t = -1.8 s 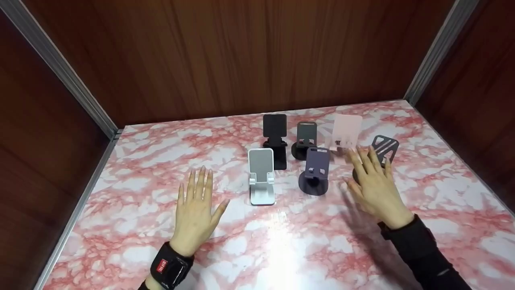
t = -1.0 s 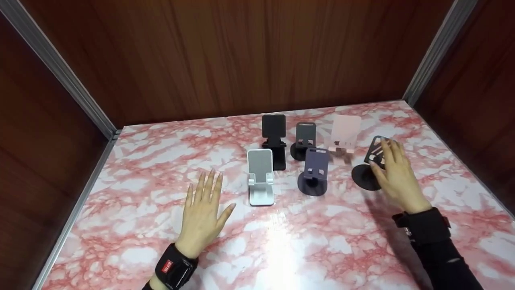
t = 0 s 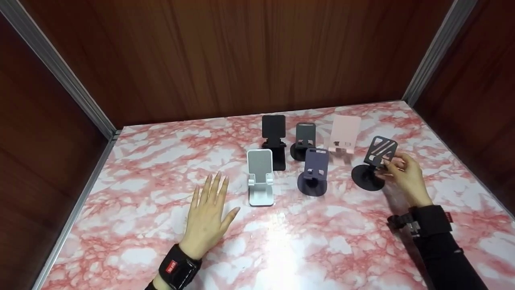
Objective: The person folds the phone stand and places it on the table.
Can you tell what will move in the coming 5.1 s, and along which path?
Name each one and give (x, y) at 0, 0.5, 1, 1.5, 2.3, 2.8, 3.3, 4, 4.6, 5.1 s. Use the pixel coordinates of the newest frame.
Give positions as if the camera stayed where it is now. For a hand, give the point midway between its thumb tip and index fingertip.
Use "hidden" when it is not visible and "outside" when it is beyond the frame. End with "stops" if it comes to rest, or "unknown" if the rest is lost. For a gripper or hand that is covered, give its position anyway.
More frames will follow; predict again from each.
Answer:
black slotted phone stand: (375, 163) (375, 164) (371, 155) (355, 142) (309, 147) (297, 149) (291, 152) (288, 153) (283, 155) (282, 156)
right hand: (387, 155) (385, 157) (384, 149) (368, 136) (322, 140) (310, 145) (309, 151) (307, 157) (303, 161) (302, 161)

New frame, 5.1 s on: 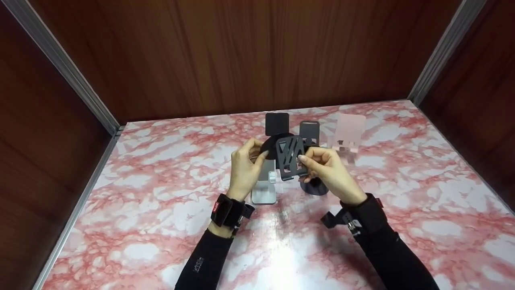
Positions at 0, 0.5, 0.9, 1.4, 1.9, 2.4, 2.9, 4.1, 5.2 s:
left hand: (272, 147) (271, 145) (271, 146) (273, 145) (274, 145) (273, 146) (275, 146) (283, 151) (284, 154)
right hand: (306, 160) (304, 161) (305, 163) (306, 160) (305, 160) (303, 160) (300, 159) (304, 147) (300, 154)

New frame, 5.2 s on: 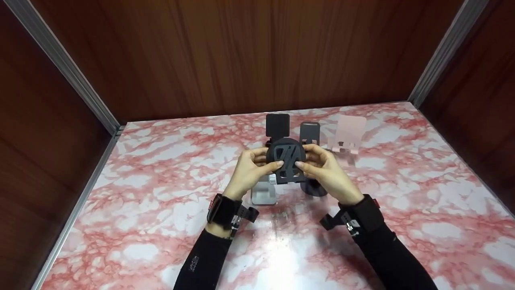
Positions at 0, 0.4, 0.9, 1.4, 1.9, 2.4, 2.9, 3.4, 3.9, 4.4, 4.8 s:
black slotted phone stand: (286, 160) (287, 161) (287, 162) (287, 162) (289, 163) (294, 163) (303, 164) (318, 165) (344, 166) (364, 172) (369, 176)
left hand: (285, 155) (285, 155) (285, 156) (284, 157) (287, 157) (283, 148) (267, 152) (247, 161) (233, 169) unknown
right hand: (301, 155) (301, 156) (300, 157) (300, 157) (302, 157) (308, 157) (317, 158) (332, 158) (356, 159) (376, 167) (380, 171)

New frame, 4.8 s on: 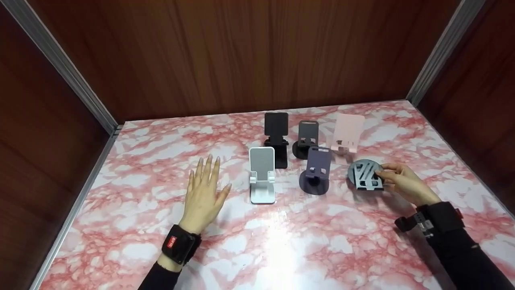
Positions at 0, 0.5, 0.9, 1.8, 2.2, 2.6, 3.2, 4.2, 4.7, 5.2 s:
left hand: (228, 170) (228, 170) (227, 171) (227, 171) (226, 171) (227, 171) (234, 174) (253, 175) (260, 176) unknown
right hand: (378, 169) (380, 171) (382, 171) (382, 169) (376, 162) (364, 164) (350, 167) (340, 155) (330, 161) (327, 162)

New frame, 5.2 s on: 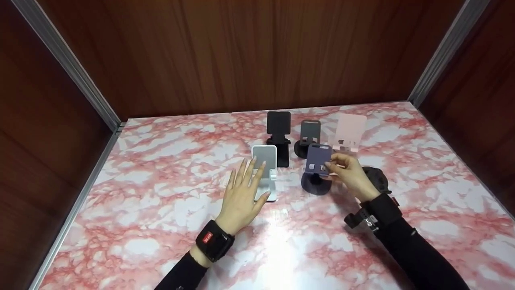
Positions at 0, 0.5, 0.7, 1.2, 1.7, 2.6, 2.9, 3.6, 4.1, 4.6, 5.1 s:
purple phone stand: (318, 168) (316, 159) (311, 156) (305, 154) (297, 157) (294, 162) (292, 163) (291, 163) (292, 165) (292, 167) (293, 171)
right hand: (329, 161) (329, 153) (325, 150) (318, 148) (314, 153) (313, 161) (312, 164) (312, 167) (311, 170) (311, 172) (310, 175)

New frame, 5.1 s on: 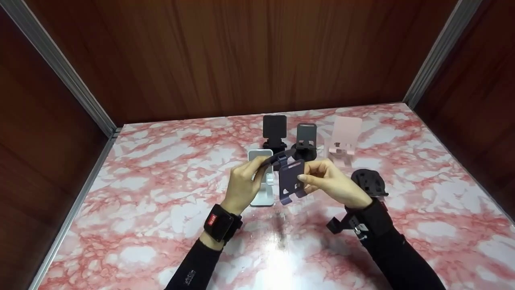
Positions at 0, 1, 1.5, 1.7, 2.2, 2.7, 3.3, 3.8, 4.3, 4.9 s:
left hand: (273, 160) (276, 162) (276, 161) (276, 162) (288, 164) (284, 164) (283, 165) stops
right hand: (306, 179) (303, 181) (302, 178) (302, 175) (302, 172) (299, 168) (297, 162) (297, 164) stops

